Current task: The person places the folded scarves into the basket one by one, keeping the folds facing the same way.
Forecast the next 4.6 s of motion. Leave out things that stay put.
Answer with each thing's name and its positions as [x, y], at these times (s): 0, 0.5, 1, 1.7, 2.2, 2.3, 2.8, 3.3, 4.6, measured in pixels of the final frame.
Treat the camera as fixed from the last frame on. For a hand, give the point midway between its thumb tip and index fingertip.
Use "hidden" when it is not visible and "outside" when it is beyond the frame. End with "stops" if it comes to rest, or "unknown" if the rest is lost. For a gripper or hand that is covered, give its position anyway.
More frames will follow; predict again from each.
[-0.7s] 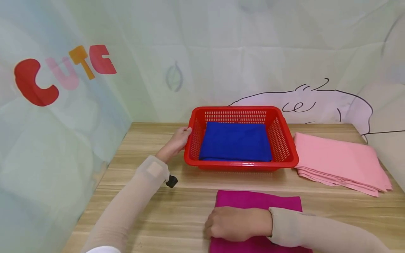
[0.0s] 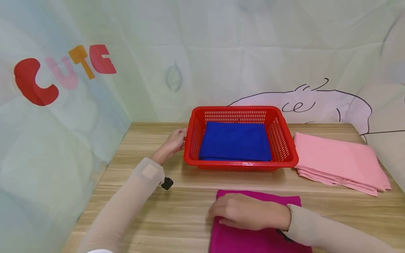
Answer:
left hand: [181, 131] [177, 136] [172, 142] [176, 155] [184, 167] [187, 170] [200, 183] [206, 194] [212, 208]
right hand: [207, 219] [220, 208] [238, 202] [266, 194] [280, 193] [283, 194] [290, 207] [291, 220] [290, 224]

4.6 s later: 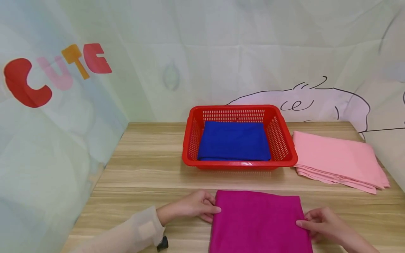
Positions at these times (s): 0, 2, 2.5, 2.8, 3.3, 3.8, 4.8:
magenta folded scarf: [260, 223] [262, 223] [263, 221] [262, 219] [263, 217] [263, 216] [263, 211]
left hand: [211, 209] [214, 212] [215, 210] [215, 207] [215, 204] [214, 202] [212, 195]
right hand: [290, 223] [291, 221] [292, 217] [293, 215] [295, 211] [295, 208] [297, 200]

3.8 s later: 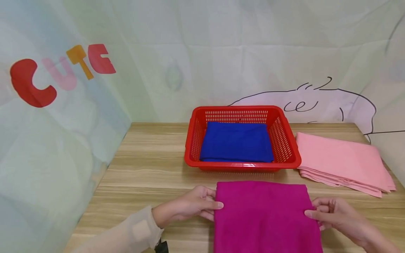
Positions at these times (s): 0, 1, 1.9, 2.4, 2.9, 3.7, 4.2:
magenta folded scarf: [266, 218] [265, 213] [263, 204] [261, 198] [259, 189] [254, 177] [252, 168]
left hand: [216, 203] [214, 196] [211, 187] [209, 179] [207, 170] [202, 159] [201, 152]
right hand: [299, 210] [300, 203] [297, 192] [296, 184] [293, 176] [288, 164] [285, 155]

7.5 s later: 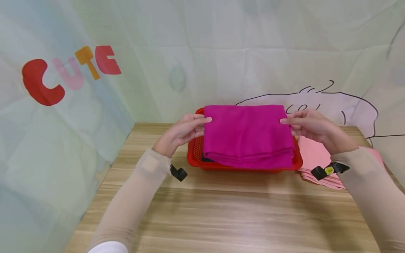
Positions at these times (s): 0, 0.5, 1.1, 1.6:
right hand: [273, 122] [270, 118] [268, 115] unknown

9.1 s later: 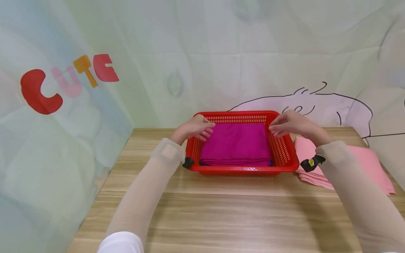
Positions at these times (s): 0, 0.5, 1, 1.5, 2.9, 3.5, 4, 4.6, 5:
light pink folded scarf: [366, 164] [366, 164] [366, 164] [366, 164] [366, 164] [366, 164] [366, 164] [343, 164] [344, 166]
left hand: [207, 127] [206, 127] [199, 122] [193, 121] [184, 125] [185, 126] stops
right hand: [261, 129] [274, 130] [289, 137] [294, 152] [294, 174] [293, 175] [295, 174] [296, 174] [297, 178]

